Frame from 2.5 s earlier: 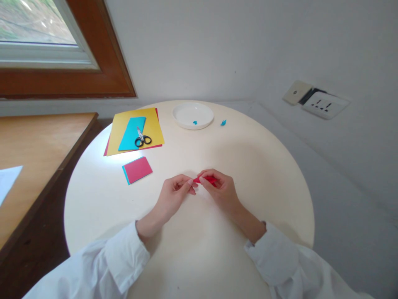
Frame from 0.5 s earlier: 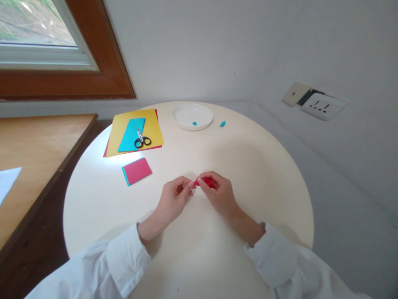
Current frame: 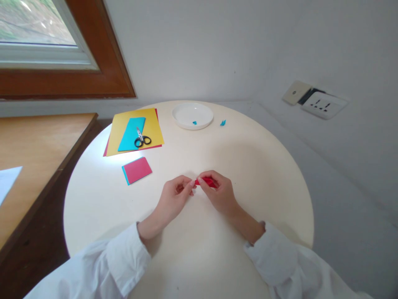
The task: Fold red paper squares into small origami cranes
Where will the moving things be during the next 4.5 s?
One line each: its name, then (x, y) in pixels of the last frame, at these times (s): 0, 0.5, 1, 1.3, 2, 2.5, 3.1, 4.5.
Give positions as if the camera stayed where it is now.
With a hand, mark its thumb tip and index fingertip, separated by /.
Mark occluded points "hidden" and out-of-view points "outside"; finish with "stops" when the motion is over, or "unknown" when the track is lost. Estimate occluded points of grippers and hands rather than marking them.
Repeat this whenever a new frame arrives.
partly folded red paper crane: (204, 181) (204, 181) (204, 181) (204, 183) (201, 180) (201, 182) (201, 182) (195, 179)

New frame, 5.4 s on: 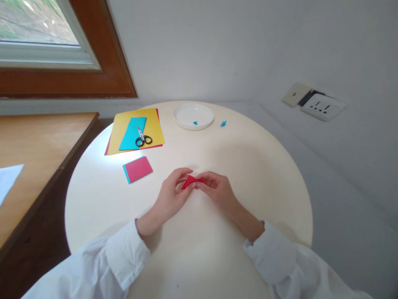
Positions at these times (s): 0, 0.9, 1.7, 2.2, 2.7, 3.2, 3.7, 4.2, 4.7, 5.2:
left hand: (194, 184)/(192, 173) (196, 182)/(192, 183) (190, 181)/(189, 184) (192, 181)/(187, 186) (193, 180)/(186, 185) (192, 180)/(186, 186) (191, 181)/(186, 185) (189, 179)/(185, 178) stops
right hand: (195, 184)/(194, 181) (196, 185)/(196, 182) (193, 184)/(196, 185) (193, 184)/(197, 187) (194, 183)/(198, 187) (193, 185)/(199, 188) (194, 184)/(199, 188) (198, 178)/(201, 178) stops

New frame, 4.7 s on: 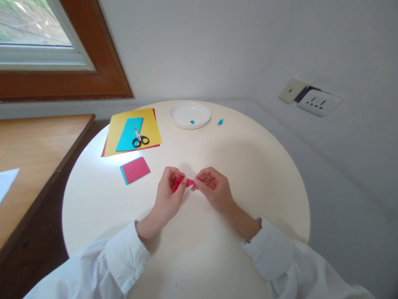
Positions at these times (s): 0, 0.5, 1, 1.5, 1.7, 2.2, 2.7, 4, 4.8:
partly folded red paper crane: (183, 182) (183, 182) (182, 184) (183, 182) (183, 182) (182, 185) (185, 181) (195, 178) (193, 176)
left hand: (186, 178)/(181, 178) (185, 178)/(181, 178) (187, 181)/(183, 180) (187, 179)/(182, 178) (186, 179)/(182, 178) (189, 182)/(185, 182) (189, 180)/(184, 177) (195, 181)/(187, 181) (193, 180)/(185, 179)
right hand: (193, 180)/(198, 180) (195, 179)/(198, 179) (191, 182)/(193, 187) (192, 181)/(192, 187) (194, 180)/(192, 186) (191, 184)/(191, 189) (194, 182)/(195, 187) (197, 179)/(197, 181) (195, 180)/(188, 179)

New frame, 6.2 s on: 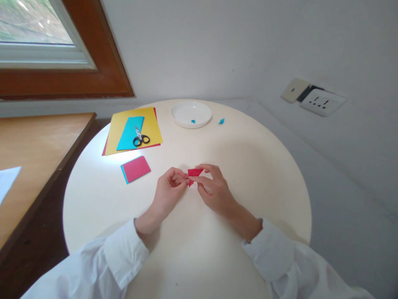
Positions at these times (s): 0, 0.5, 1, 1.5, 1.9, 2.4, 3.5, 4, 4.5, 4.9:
partly folded red paper crane: (193, 174) (193, 178) (189, 179) (189, 179) (190, 177) (190, 178) (189, 177) (190, 177) (192, 180) (195, 185)
right hand: (201, 181)/(188, 180) (197, 177)/(196, 180) (195, 180)/(195, 183) (195, 180)/(194, 183) (196, 179)/(195, 182) (196, 180)/(194, 183) (195, 179)/(195, 180) (192, 188)/(191, 179) (194, 185)/(192, 182) (192, 187)/(193, 186)

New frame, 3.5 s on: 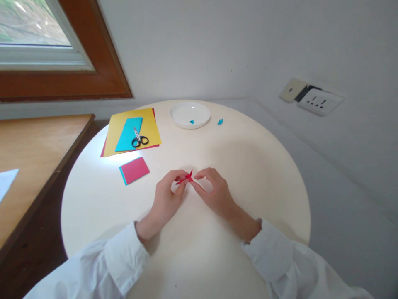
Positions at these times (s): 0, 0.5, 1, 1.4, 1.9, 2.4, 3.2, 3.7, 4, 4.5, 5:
partly folded red paper crane: (188, 178) (189, 178) (191, 181) (194, 186) (194, 187) (195, 186) (201, 179) (202, 179) (203, 179) (203, 181) (202, 182)
left hand: (184, 181)/(188, 177) (187, 176)/(184, 174) (189, 176)/(184, 177) (193, 181)/(189, 183) (192, 183)/(189, 184) (189, 179)/(187, 180) (193, 181)/(190, 180) (192, 183)/(191, 185) (194, 182)/(193, 185) stops
right hand: (194, 181)/(194, 181) (191, 189)/(190, 181) (193, 186)/(191, 183) (192, 188)/(192, 187) (193, 190)/(194, 191) (193, 189)/(195, 189) (198, 182)/(200, 181) (196, 183)/(199, 180) (196, 182)/(200, 180) (196, 182)/(200, 185) (196, 180)/(200, 185)

